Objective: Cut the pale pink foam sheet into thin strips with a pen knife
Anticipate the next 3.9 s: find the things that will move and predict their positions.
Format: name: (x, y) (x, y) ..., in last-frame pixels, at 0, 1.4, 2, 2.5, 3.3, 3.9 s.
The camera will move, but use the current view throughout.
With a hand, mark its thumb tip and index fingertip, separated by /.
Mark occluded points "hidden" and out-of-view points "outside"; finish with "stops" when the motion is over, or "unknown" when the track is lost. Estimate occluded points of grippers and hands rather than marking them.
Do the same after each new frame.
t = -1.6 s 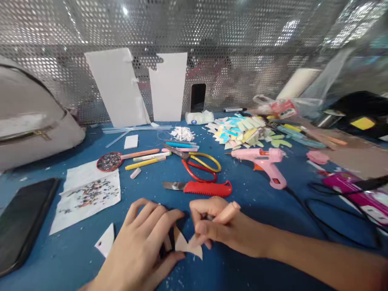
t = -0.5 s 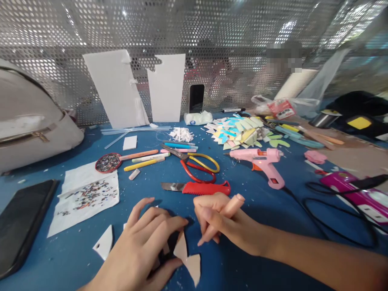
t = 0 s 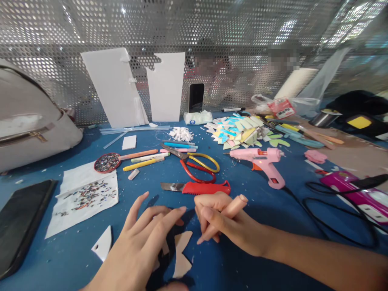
peach marker pen: (223, 219) (216, 239) (217, 226) (217, 225) (227, 211) (226, 217)
peach notched foam cutout: (181, 253) (181, 256) (182, 254) (182, 253) (170, 222) (149, 185)
left hand: (193, 283)/(185, 212) (170, 254)/(187, 210) (173, 253)/(187, 211) (174, 252)/(187, 211) (161, 222)/(170, 187) (151, 187)/(148, 157)
right hand: (196, 208)/(210, 235) (188, 263)/(197, 250) (184, 228)/(203, 232) (183, 225)/(202, 230) (204, 194)/(209, 223) (199, 204)/(206, 224)

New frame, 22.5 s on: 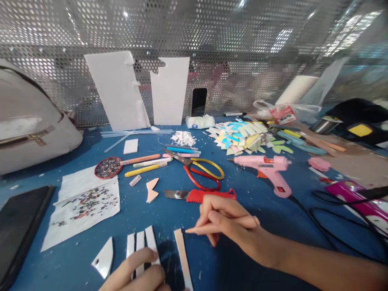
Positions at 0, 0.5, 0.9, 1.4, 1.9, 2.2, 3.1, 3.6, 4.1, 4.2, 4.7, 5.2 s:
peach marker pen: (222, 226) (232, 222) (232, 218) (238, 215) (239, 213) (229, 267) (218, 267) (218, 269) (220, 272) (223, 281) (219, 267) (225, 282)
pale peach foam strip: (184, 260) (184, 260) (184, 260) (191, 242) (182, 261) (182, 282) (180, 278) stops
right hand: (204, 210)/(206, 232) (215, 200)/(209, 217) (219, 197)/(211, 216) (225, 193)/(214, 211) (226, 190)/(216, 207) (205, 241)/(214, 261) (194, 265)/(208, 272) (193, 270)/(211, 278) (193, 267)/(212, 278) (192, 264)/(212, 277) (193, 264)/(212, 278) (194, 262)/(211, 280)

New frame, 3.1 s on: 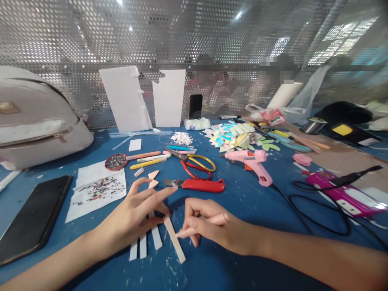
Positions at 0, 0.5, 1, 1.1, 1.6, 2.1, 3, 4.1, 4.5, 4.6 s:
peach marker pen: (202, 226) (202, 228) (204, 230) (206, 236) (203, 227) (207, 236) (204, 226) (202, 232) (202, 229) (200, 224)
left hand: (160, 209)/(176, 188) (159, 210)/(177, 191) (162, 210)/(176, 190) (161, 210)/(176, 191) (161, 211)/(176, 192) (161, 210)/(177, 193) (162, 211)/(178, 196) stops

